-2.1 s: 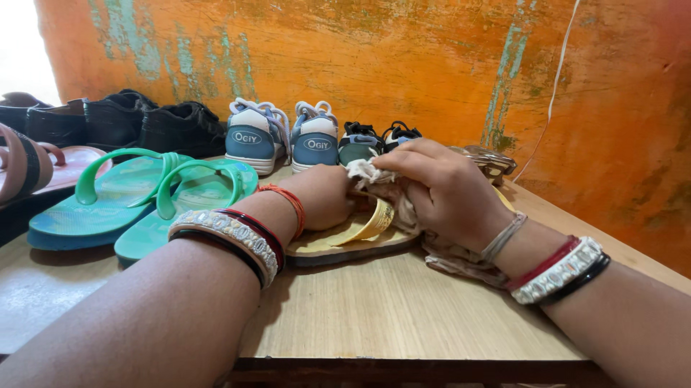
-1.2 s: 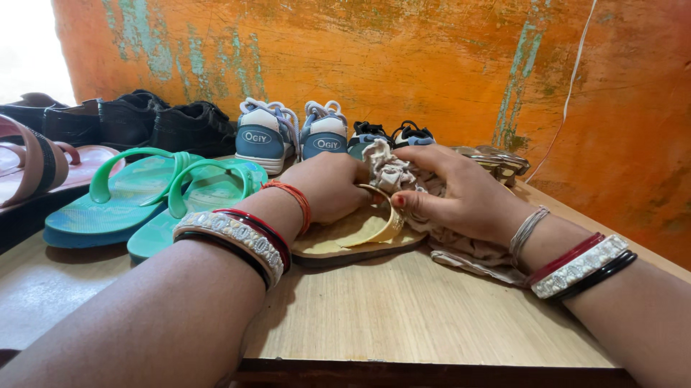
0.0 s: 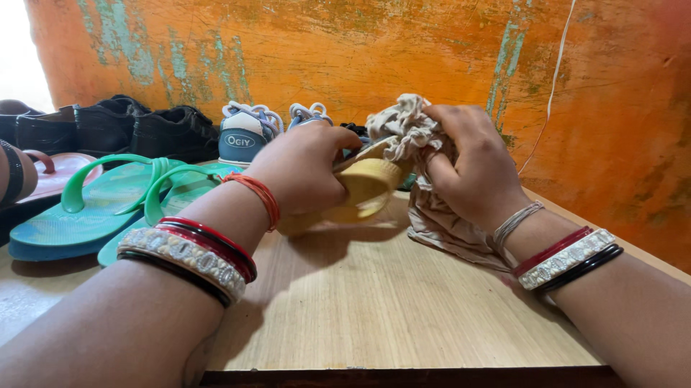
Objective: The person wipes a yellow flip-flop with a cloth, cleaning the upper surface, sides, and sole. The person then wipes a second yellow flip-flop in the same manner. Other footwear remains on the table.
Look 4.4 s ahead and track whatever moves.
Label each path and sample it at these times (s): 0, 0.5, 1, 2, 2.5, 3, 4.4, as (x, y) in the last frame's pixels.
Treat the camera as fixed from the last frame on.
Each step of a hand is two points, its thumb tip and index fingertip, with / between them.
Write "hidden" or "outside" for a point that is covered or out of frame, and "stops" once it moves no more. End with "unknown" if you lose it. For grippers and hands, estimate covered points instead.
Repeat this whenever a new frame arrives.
yellow flip-flop with dark sole: (351, 192) (355, 196) (366, 212) (362, 197) (367, 201) (367, 208) (363, 200)
beige cloth: (423, 178) (409, 188) (378, 179) (435, 198) (420, 195) (405, 195) (422, 199)
left hand: (345, 185)/(358, 150) (353, 203)/(363, 174) (357, 215)/(363, 207) (355, 198)/(365, 182) (361, 198)/(368, 191) (361, 200)/(365, 193) (353, 196)/(362, 184)
right hand: (439, 156)/(430, 111) (409, 172)/(390, 141) (409, 182)/(384, 150) (430, 151)/(430, 136) (419, 155)/(408, 138) (404, 166)/(390, 148) (418, 157)/(402, 141)

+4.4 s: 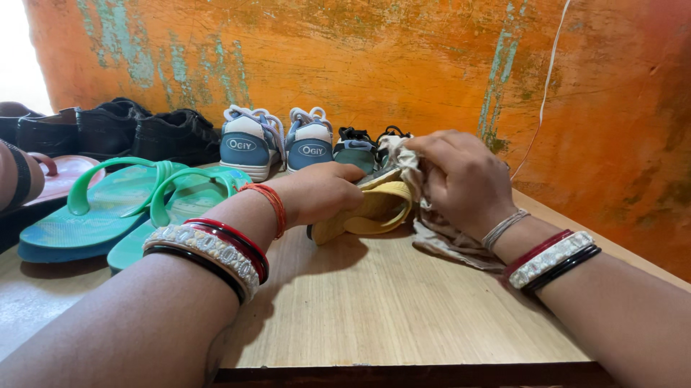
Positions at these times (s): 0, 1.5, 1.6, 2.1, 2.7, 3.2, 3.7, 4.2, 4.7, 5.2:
yellow flip-flop with dark sole: (367, 203) (373, 203) (374, 202) (373, 203) (378, 180) (379, 164) (372, 178) (380, 188) (404, 209) (395, 210)
beige cloth: (425, 202) (441, 208) (443, 208) (439, 208) (447, 197) (432, 173) (417, 191) (426, 203) (419, 186) (410, 185)
left hand: (357, 198)/(366, 187) (367, 201)/(371, 191) (368, 201)/(375, 187) (368, 203)/(375, 190) (353, 192)/(377, 160) (386, 216)/(392, 142) (350, 210)/(374, 160) (359, 221)/(375, 178) (376, 234)/(411, 197) (356, 230)/(375, 208)
right hand: (422, 161)/(406, 145) (438, 160)/(423, 147) (441, 160)/(426, 146) (439, 157)/(425, 144) (442, 129)/(443, 122) (447, 127)/(443, 84) (421, 139)/(407, 123) (425, 141)/(407, 139) (417, 154)/(403, 158) (423, 176)/(405, 151)

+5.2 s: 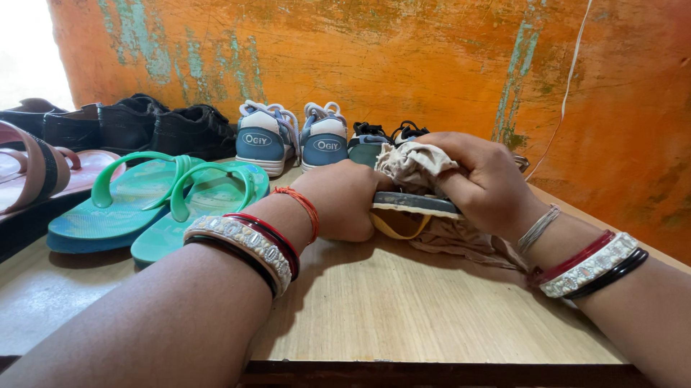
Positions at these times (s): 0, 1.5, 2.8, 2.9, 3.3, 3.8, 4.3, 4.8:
yellow flip-flop with dark sole: (408, 206) (392, 219) (383, 230) (387, 220) (382, 231) (386, 210) stops
beige cloth: (424, 181) (412, 197) (401, 217) (407, 201) (397, 206) (414, 185) (422, 213) (421, 215)
left hand: (369, 226)/(388, 204) (377, 178)/(383, 164) (370, 182)/(381, 167) (374, 182)/(385, 176) (370, 183)/(382, 175) (375, 179)/(388, 172) (373, 180)/(386, 172) (385, 192)/(364, 152)
right hand: (438, 172)/(419, 146) (408, 200)/(392, 170) (406, 220)/(385, 201) (409, 205)/(386, 185) (404, 209)/(381, 176) (406, 178)/(398, 154) (402, 186)/(391, 168) (399, 180)/(392, 158)

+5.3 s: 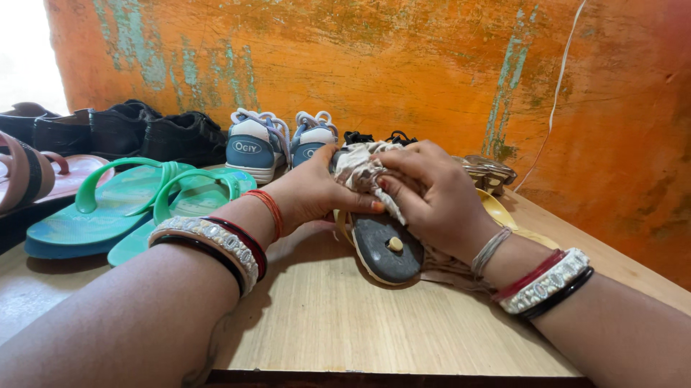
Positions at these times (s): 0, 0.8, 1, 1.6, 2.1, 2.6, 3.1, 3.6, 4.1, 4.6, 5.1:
yellow flip-flop with dark sole: (378, 224) (384, 230) (383, 228) (380, 237) (383, 228) (384, 228) (387, 232) (390, 232) (392, 233) (389, 234) (385, 233)
beige cloth: (383, 189) (354, 175) (351, 175) (343, 177) (367, 168) (385, 177) (372, 179) (376, 182) (371, 182) (360, 184) (357, 181)
left hand: (371, 206)/(352, 157) (384, 214)/(380, 168) (379, 211)/(389, 182) (376, 220)/(387, 189) (381, 216)/(384, 191) (383, 215)/(370, 185) (384, 218)/(387, 194) (385, 216)/(377, 186) (386, 218)/(380, 187) (384, 219)/(385, 188) (381, 218)/(387, 187)
right hand: (384, 185)/(380, 162) (365, 177)/(357, 163) (369, 184)/(359, 167) (360, 190)/(345, 176) (386, 169)/(376, 157) (387, 169)/(386, 155) (383, 176)/(369, 153) (388, 175)/(376, 159) (387, 177)/(372, 161) (379, 183)/(362, 167) (367, 185)/(353, 172)

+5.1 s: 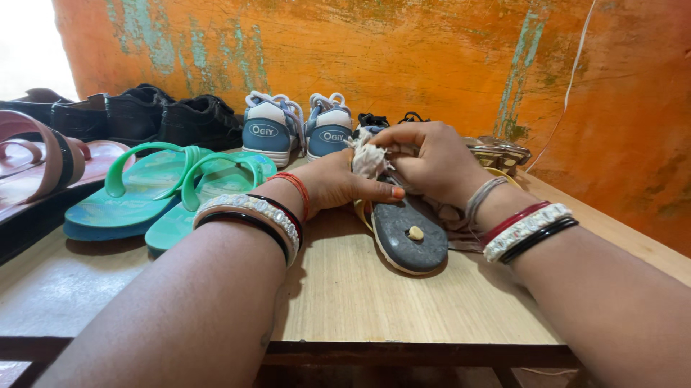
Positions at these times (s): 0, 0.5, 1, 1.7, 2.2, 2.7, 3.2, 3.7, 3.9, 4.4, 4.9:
beige cloth: (374, 162) (374, 166) (367, 167) (400, 165) (403, 161) (402, 160) (388, 158) (385, 156) (399, 163) (394, 153) (389, 157)
left hand: (400, 197)/(402, 168) (404, 201)/(408, 175) (402, 203)/(412, 173) (401, 198)/(393, 170) (400, 198)/(389, 172) (400, 197)/(391, 171) (399, 197)/(393, 171) (399, 200)/(396, 168) (397, 200)/(386, 174) (396, 190)/(389, 162) (397, 197)/(385, 165)
right hand: (384, 166)/(369, 153) (392, 168)/(371, 155) (387, 173)/(367, 157) (410, 155)/(396, 138) (407, 155)/(394, 138) (405, 155)/(396, 138) (404, 155)/(392, 136) (399, 153)/(392, 137) (407, 153)/(402, 139) (402, 138)/(396, 124) (401, 145)/(395, 133)

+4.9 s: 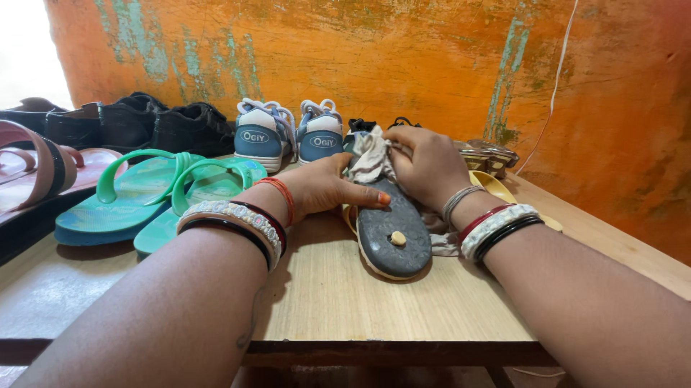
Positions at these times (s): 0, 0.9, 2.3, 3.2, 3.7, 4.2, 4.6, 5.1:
yellow flip-flop with dark sole: (387, 213) (393, 211) (392, 139) (370, 152) (361, 146) (356, 147) stops
beige cloth: (378, 162) (383, 146) (432, 148) (423, 168) (409, 196) (409, 195) (400, 187) (410, 192)
left hand: (385, 201)/(374, 170) (392, 198)/(383, 163) (387, 174)/(401, 117) (402, 192)/(402, 131) (386, 180)/(387, 155) (381, 183)/(382, 166) (382, 180)/(382, 168) (380, 189)/(382, 172)
right hand: (389, 150)/(383, 138) (399, 146)/(391, 127) (428, 83)/(456, 37) (399, 129)/(405, 78) (407, 133)/(398, 120) (403, 134)/(388, 114) (412, 138)/(382, 94) (417, 128)/(401, 107)

